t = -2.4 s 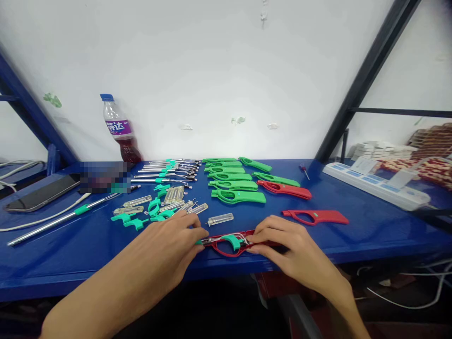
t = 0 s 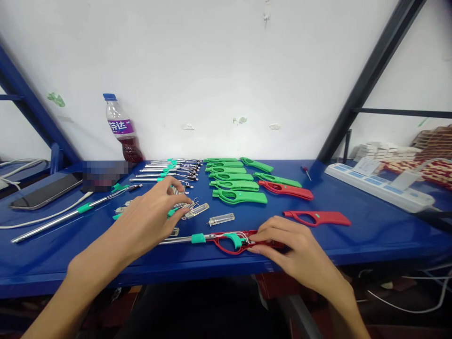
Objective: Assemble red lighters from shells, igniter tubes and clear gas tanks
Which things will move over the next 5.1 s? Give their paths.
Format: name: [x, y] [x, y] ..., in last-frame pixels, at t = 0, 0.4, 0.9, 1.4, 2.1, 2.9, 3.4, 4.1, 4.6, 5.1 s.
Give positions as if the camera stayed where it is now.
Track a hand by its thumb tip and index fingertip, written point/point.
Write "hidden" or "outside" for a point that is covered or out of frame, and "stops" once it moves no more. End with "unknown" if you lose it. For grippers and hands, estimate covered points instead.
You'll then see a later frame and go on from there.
clear gas tank: [222, 218] [222, 218] [222, 218] [222, 218] [220, 220] [228, 192] [211, 195] [203, 194] stops
left hand: [188, 206]/[189, 207] [192, 209]/[189, 211] [200, 211]/[198, 212] [190, 207]/[190, 207] [180, 214]/[183, 219] [186, 209]/[184, 219] [185, 190]/[190, 193] [192, 187]/[191, 192] [191, 189]/[192, 195] [191, 192]/[190, 201]
right hand: [252, 247]/[249, 244] [252, 247]/[250, 245] [252, 245]/[249, 243] [252, 244]/[249, 242] [229, 223]/[223, 220] [227, 191]/[229, 194] [209, 199]/[208, 198] [200, 200]/[199, 197] [204, 194]/[198, 194] [205, 194]/[196, 194]

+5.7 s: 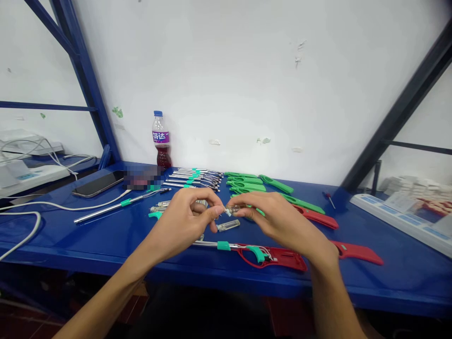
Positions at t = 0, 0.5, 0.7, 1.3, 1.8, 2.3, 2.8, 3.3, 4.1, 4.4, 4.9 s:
clear gas tank: [237, 210] [239, 215] [241, 217] [241, 215] [241, 210] [310, 230] [295, 250] [295, 266] [296, 268] [297, 267] [296, 263]
left hand: [226, 207]/[223, 216] [227, 212]/[226, 221] [227, 213]/[228, 223] [227, 212]/[227, 222] [232, 205]/[227, 216] [263, 263]/[265, 250] [264, 267]/[264, 255] [261, 267]/[263, 252] [260, 266]/[259, 257] [262, 270]/[262, 261] [265, 270]/[267, 233]
right hand: [236, 211]/[226, 211] [239, 213]/[233, 218] [240, 214]/[235, 219] [238, 213]/[232, 216] [237, 209]/[230, 209] [283, 234]/[301, 236] [273, 244]/[284, 258] [279, 244]/[285, 266] [280, 246]/[282, 264] [280, 246]/[298, 264] [282, 243]/[296, 261]

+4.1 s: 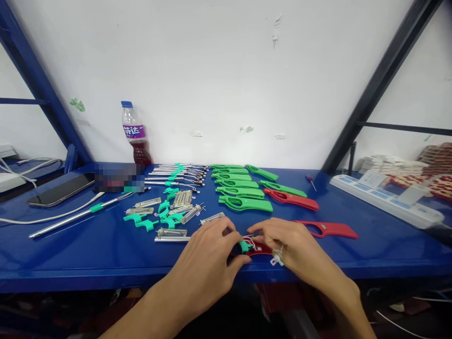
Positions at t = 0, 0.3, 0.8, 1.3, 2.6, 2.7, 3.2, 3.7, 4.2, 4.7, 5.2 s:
clear gas tank: [279, 254] [280, 253] [278, 250] [276, 246] [281, 245] [281, 246] [282, 246] [295, 230] [276, 215] [267, 226] [264, 224]
left hand: [245, 257]/[244, 248] [247, 261]/[247, 252] [249, 260]/[251, 224] [250, 259]/[248, 232] [248, 257]/[241, 250] [247, 257]/[242, 249] [245, 239]/[250, 225] [241, 232]/[252, 228] [240, 227]/[254, 218] [242, 228]/[256, 216] [242, 230]/[253, 211]
right hand: [263, 235]/[266, 252] [263, 235]/[280, 251] [265, 232]/[278, 249] [267, 229]/[273, 246] [268, 227]/[279, 244] [267, 226]/[280, 245] [264, 226]/[280, 246] [271, 214]/[288, 235] [265, 216]/[268, 216] [257, 226]/[260, 226] [263, 224]/[254, 225]

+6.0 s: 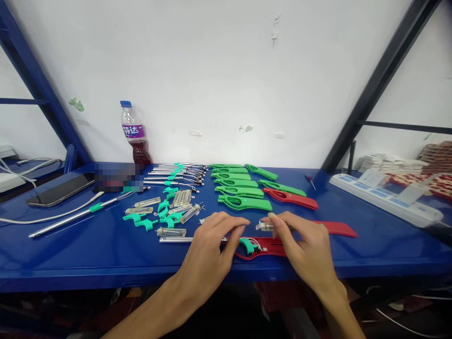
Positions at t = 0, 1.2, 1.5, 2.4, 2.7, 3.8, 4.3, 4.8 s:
clear gas tank: [273, 226] [270, 235] [270, 234] [266, 236] [267, 234] [270, 233] stops
left hand: [241, 228]/[250, 227] [247, 237]/[256, 237] [247, 237]/[254, 240] stops
right hand: [270, 217]/[267, 229] [268, 221]/[263, 236] [267, 222]/[263, 237] [265, 228]/[257, 236] [268, 226]/[260, 232] [261, 233]/[258, 233] stops

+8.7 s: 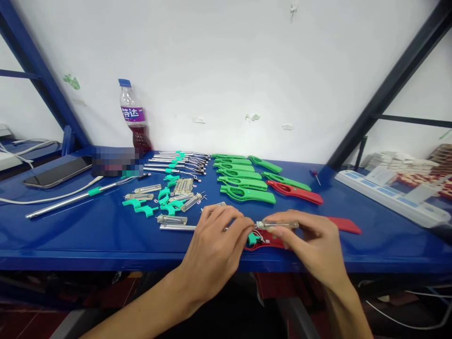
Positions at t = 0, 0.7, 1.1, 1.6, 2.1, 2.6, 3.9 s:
right hand: [267, 224]/[264, 224] [265, 226]/[262, 222] [266, 229]/[262, 225] [267, 222]/[264, 221] [268, 221]/[265, 222] [265, 226]/[261, 224] [270, 216]/[268, 210]

